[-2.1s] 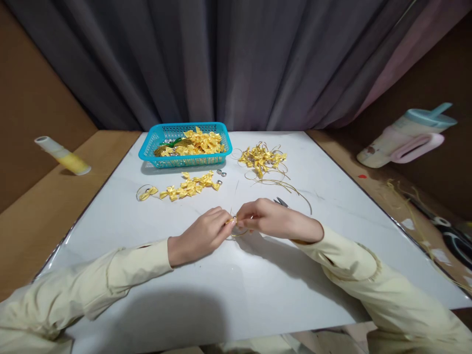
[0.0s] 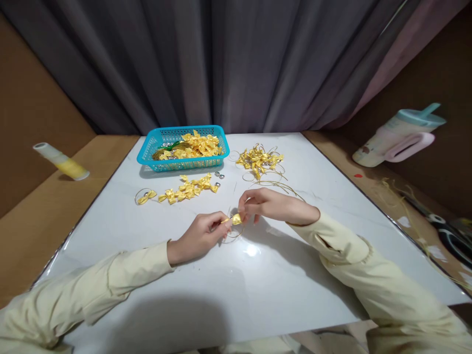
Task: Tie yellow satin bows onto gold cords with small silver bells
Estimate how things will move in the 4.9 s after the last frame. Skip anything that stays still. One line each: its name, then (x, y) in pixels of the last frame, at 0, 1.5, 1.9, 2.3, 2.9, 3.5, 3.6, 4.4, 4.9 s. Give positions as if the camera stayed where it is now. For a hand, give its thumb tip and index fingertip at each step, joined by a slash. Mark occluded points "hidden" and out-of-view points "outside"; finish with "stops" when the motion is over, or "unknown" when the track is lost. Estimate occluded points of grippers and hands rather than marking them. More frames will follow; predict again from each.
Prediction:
yellow satin bow with gold cord loop and bell: (235, 219) (218, 196) (223, 200) (224, 201) (224, 200) (224, 201) (224, 201) (221, 200) (220, 200)
left hand: (232, 222)/(228, 235) (215, 197)/(217, 210) (218, 200)/(220, 214) (218, 201)/(220, 215) (217, 200)/(219, 213) (217, 201)/(218, 214) (217, 200)/(217, 214) (216, 197)/(212, 212) (216, 197)/(210, 210)
right hand: (241, 211)/(240, 214) (224, 243)/(221, 250) (235, 213)/(237, 224) (233, 213)/(235, 224) (234, 211)/(236, 224) (231, 210)/(234, 224) (231, 209)/(233, 222) (228, 206)/(231, 218) (227, 206)/(231, 218)

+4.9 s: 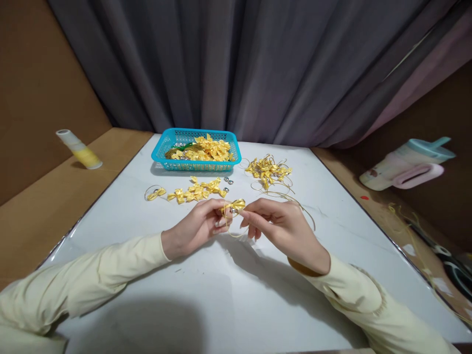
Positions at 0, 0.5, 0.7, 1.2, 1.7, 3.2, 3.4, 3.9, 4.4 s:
left hand: (229, 202)/(223, 215) (229, 201)/(222, 213) (229, 201)/(222, 211) (228, 202)/(223, 213) (232, 206)/(226, 219) (233, 211)/(229, 225) stops

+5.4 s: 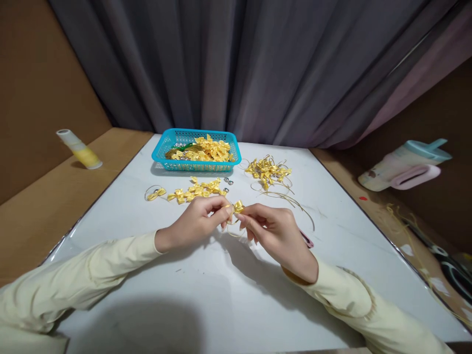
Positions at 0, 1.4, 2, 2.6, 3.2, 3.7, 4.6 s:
yellow satin bow with gold cord loop and bell: (237, 207) (238, 225) (238, 229) (238, 230) (240, 238) stops
sewing needle with thin thread: hidden (245, 214) (294, 192) (306, 166) (258, 212) hidden hidden
left hand: (232, 208)/(225, 223) (232, 227)/(225, 237) (230, 231)/(229, 241) (232, 232)/(226, 241) (235, 238)/(230, 249) (238, 243)/(230, 253) (238, 237)/(232, 251)
right hand: (239, 216)/(239, 226) (252, 218)/(249, 219) (296, 192)/(319, 200) (305, 169)/(335, 160) (254, 192)/(252, 188) (243, 241)/(241, 243) (246, 242)/(244, 245)

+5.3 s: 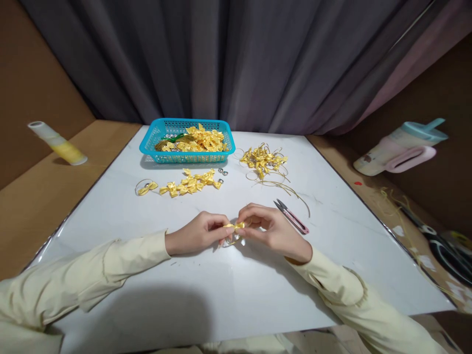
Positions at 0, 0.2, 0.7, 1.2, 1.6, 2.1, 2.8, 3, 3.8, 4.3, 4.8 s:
right hand: (237, 231)/(237, 228) (238, 230)/(236, 230) (238, 228)/(234, 230) (237, 231)/(232, 232) (238, 231)/(233, 233) (242, 232)/(238, 231) (244, 232)/(236, 233) (243, 234)/(237, 234) (250, 227)/(238, 228) (263, 212)/(243, 207) (288, 187)/(292, 170)

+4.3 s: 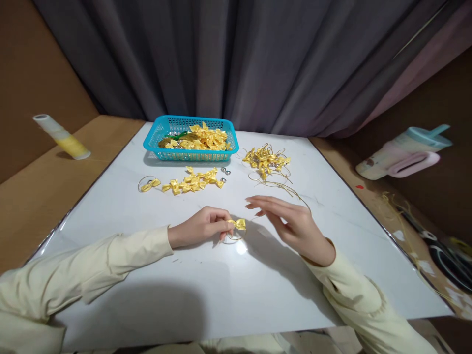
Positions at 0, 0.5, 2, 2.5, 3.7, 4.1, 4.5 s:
yellow satin bow with gold cord loop and bell: (237, 224) (238, 222) (237, 216) (237, 216) (236, 211) stops
sewing needle with thin thread: hidden (285, 197) (240, 229) (238, 229) (236, 224) stops
left hand: (237, 225)/(231, 236) (237, 223)/(231, 234) (232, 216)/(229, 226) (231, 216)/(229, 226) (231, 210)/(228, 221) stops
right hand: (266, 212)/(247, 207) (293, 187)/(297, 171) (243, 228)/(241, 235) (244, 230)/(239, 239) stops

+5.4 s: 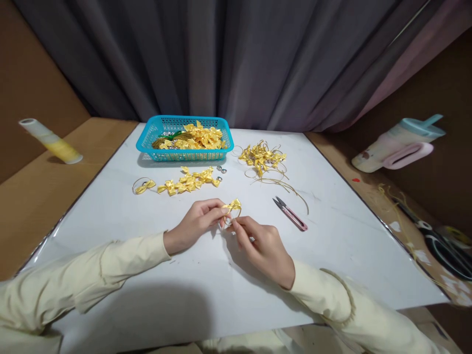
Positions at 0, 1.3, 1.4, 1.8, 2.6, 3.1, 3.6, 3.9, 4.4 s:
yellow satin bow with gold cord loop and bell: (233, 206) (235, 221) (235, 221) (234, 221) (234, 222) (233, 224) (236, 220) (235, 217) (235, 214)
sewing needle with thin thread: hidden hidden hidden hidden hidden hidden (248, 207) (247, 225) (240, 226)
left hand: (229, 209)/(227, 220) (233, 222)/(232, 233) (234, 222)/(232, 233) (234, 223)/(232, 234) (234, 225)/(233, 234) (234, 227)/(233, 237) (232, 222)/(231, 234) (231, 218)/(230, 229) (229, 215)/(228, 227)
right hand: (238, 226)/(229, 229) (244, 220)/(235, 226) (244, 220)/(235, 225) (243, 220)/(235, 226) (243, 221)/(235, 226) (240, 221)/(235, 229) (254, 208)/(248, 213) (255, 221)/(249, 230) (248, 227)/(245, 235)

